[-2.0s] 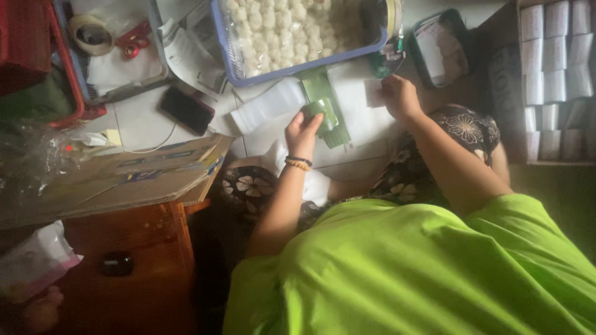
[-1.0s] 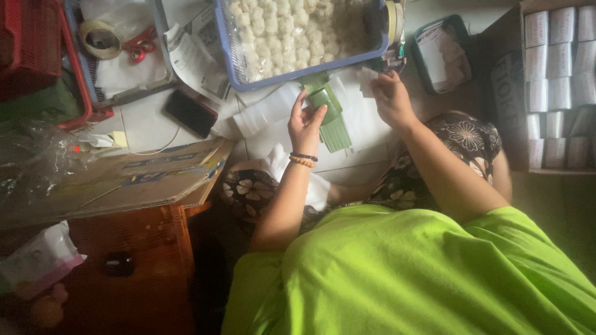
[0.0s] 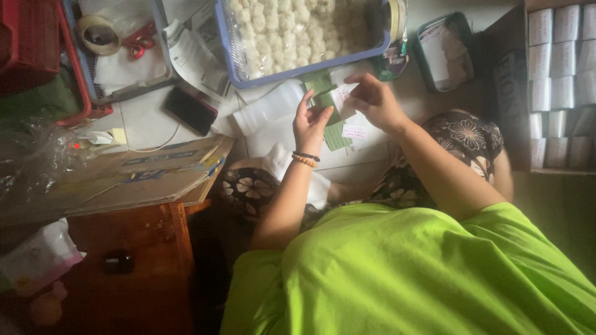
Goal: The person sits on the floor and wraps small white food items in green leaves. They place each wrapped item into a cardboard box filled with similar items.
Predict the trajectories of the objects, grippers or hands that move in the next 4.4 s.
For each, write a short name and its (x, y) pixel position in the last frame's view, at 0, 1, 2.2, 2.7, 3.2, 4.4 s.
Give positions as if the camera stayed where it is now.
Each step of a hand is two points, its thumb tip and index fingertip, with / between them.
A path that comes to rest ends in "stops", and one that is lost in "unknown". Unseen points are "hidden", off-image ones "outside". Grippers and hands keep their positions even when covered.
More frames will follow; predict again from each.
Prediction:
green leaf-wrapped parcel: (326, 103) (324, 106) (329, 102) (332, 112) (340, 115) (335, 115)
small white printed label: (343, 100) (330, 104) hidden hidden hidden hidden
left hand: (331, 108)/(313, 89) (335, 111)/(337, 100) (330, 111)/(320, 87) (334, 110)/(328, 103) (351, 114)/(340, 106) (339, 115)/(330, 108)
right hand: (348, 102)/(346, 83) (339, 110)/(343, 102) (347, 105)/(344, 88) (352, 105)/(351, 89) (356, 96)/(348, 87) (392, 70)/(397, 68)

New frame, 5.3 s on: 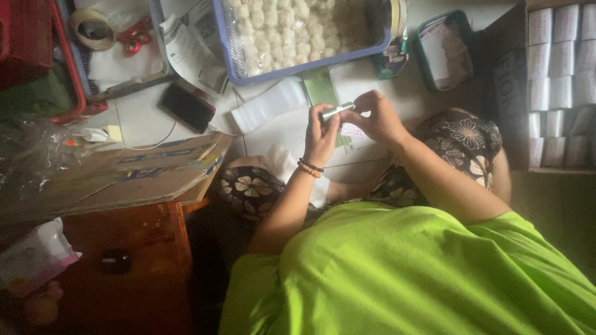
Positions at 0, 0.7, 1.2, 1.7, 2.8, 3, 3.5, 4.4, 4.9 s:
green leaf-wrapped parcel: (336, 112) (353, 129) (363, 133) (427, 105) hidden hidden hidden hidden hidden
small white printed label: hidden (352, 127) (363, 132) (426, 102) hidden hidden hidden hidden hidden
clear plastic wrapping sheet: hidden hidden hidden hidden hidden (363, 97) (365, 91) (305, 17) (317, 10)
left hand: (338, 115)/(331, 107) (347, 147)/(346, 112) (352, 151)/(359, 108) (359, 155)/(348, 106) (337, 157)/(337, 138) (332, 155)/(332, 138) (329, 145)/(329, 130) (335, 139)/(333, 127) (334, 138)/(333, 127)
right hand: (343, 116)/(357, 107) (365, 145)/(359, 119) (371, 154)/(369, 123) (431, 128)/(437, 119) (380, 95)/(387, 91) (369, 91)/(376, 90) (379, 88)/(375, 92) (312, 10)/outside outside

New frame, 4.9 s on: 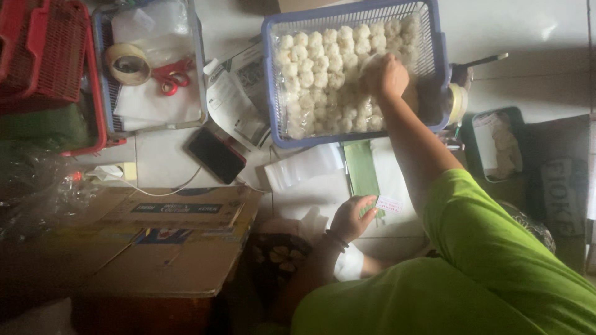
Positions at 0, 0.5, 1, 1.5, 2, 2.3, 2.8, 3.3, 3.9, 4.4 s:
clear plastic wrapping sheet: (371, 74) (392, 68) (372, 131) (379, 189) (383, 208) (376, 216) (379, 222) (379, 221) (385, 216) (378, 218)
small white food ball: hidden (396, 74) (381, 136) (377, 197) (375, 212) (379, 220) hidden hidden hidden hidden
left hand: (375, 210)/(373, 197) (372, 208)/(370, 196) (363, 191)/(364, 175) (361, 196)/(376, 183) (367, 215)/(366, 194) (361, 209)/(372, 194) (365, 204)/(376, 197) (376, 216)/(381, 208) (373, 217)/(382, 206) (369, 216)/(381, 200)
right hand: (373, 60)/(385, 60) (384, 67)/(382, 59) (388, 146)/(383, 129) (384, 216)/(380, 192) (400, 200)/(401, 185) (383, 240)/(386, 218) (385, 248)/(388, 216) (397, 227)/(392, 219) (405, 235)/(407, 214) (396, 247)/(388, 233)

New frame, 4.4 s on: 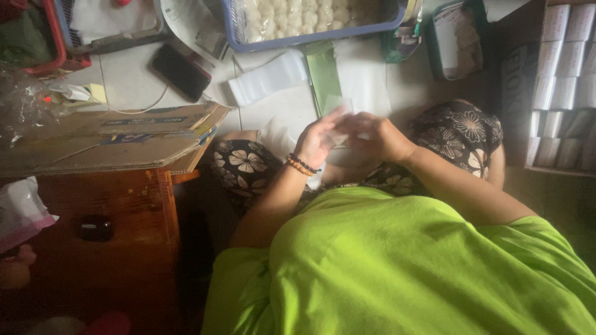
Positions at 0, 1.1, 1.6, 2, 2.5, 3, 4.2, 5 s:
clear plastic wrapping sheet: (337, 121) (346, 128) (343, 119) (334, 119) (338, 118) (335, 120) (360, 103) (339, 86)
small white food ball: hidden (349, 136) (342, 119) (333, 119) (337, 122) hidden (362, 105) (341, 89)
green leaf strip: hidden (326, 73) (326, 73) (326, 73) (326, 73) (326, 73) (326, 73) (336, 87)
left hand: (330, 123)/(342, 109) (338, 139)/(333, 92) (341, 134)/(324, 84) (340, 132)/(320, 84) (344, 134)/(330, 92) (339, 131)/(329, 101) (325, 85)/(314, 91) (326, 87)/(331, 81)
right hand: (350, 142)/(342, 129) (363, 133)/(352, 115) (365, 125)/(359, 112) (352, 123)/(347, 114) (357, 120)/(354, 117) (349, 136)/(344, 119) (368, 108)/(362, 101) (350, 91)/(349, 85)

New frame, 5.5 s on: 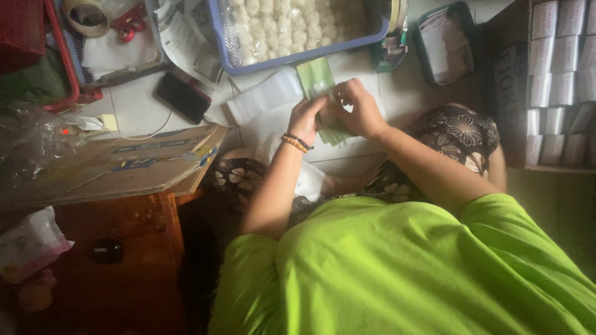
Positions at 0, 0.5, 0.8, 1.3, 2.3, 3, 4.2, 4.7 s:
clear plastic strip: hidden hidden hidden hidden (267, 95) (283, 83) (321, 89) (320, 92)
left hand: (324, 96)/(327, 95) (330, 103)/(335, 100) (324, 102)/(331, 97) (325, 104)/(328, 105) (335, 108)/(328, 95) (290, 81)/(282, 81) (325, 103)/(313, 90) (323, 104)/(314, 99)
right hand: (334, 109)/(335, 98) (341, 123)/(337, 113) (340, 111)/(346, 115) (334, 131)/(331, 107) (338, 110)/(344, 89) (342, 107)/(340, 105) (333, 100)/(331, 95) (332, 102)/(328, 99)

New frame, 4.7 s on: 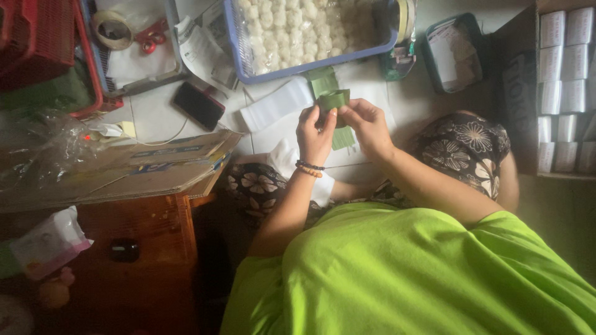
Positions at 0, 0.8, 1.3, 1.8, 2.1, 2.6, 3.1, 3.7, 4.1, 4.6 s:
small white printed label: hidden hidden (345, 104) (339, 106) (331, 106) (334, 111) hidden hidden hidden hidden
green leaf strip: (333, 104) (323, 109) (327, 114) (328, 108) (326, 108) (328, 112) (335, 111) (336, 109) (332, 119) (348, 123)
clear plastic strip: (332, 100) (327, 108) (327, 108) (328, 104) (325, 105) (328, 110) (337, 111) (337, 107) (331, 118) (348, 123)
left hand: (334, 111)/(326, 107) (325, 115)/(312, 97) (330, 117)/(314, 97) (334, 114)/(315, 92) (334, 116)/(316, 95) (335, 121)/(338, 105) (328, 123)/(332, 109) (337, 120)/(336, 108) (336, 116)/(333, 110) (350, 124)/(343, 117)
right hand: (344, 109)/(340, 106) (365, 140)/(367, 132) (352, 111)/(352, 99) (351, 113)/(352, 106) (347, 118)/(346, 111) (339, 131)/(344, 118) (346, 126)/(344, 109) (353, 117)/(350, 100) (352, 125)/(346, 116) (369, 99)/(365, 88)

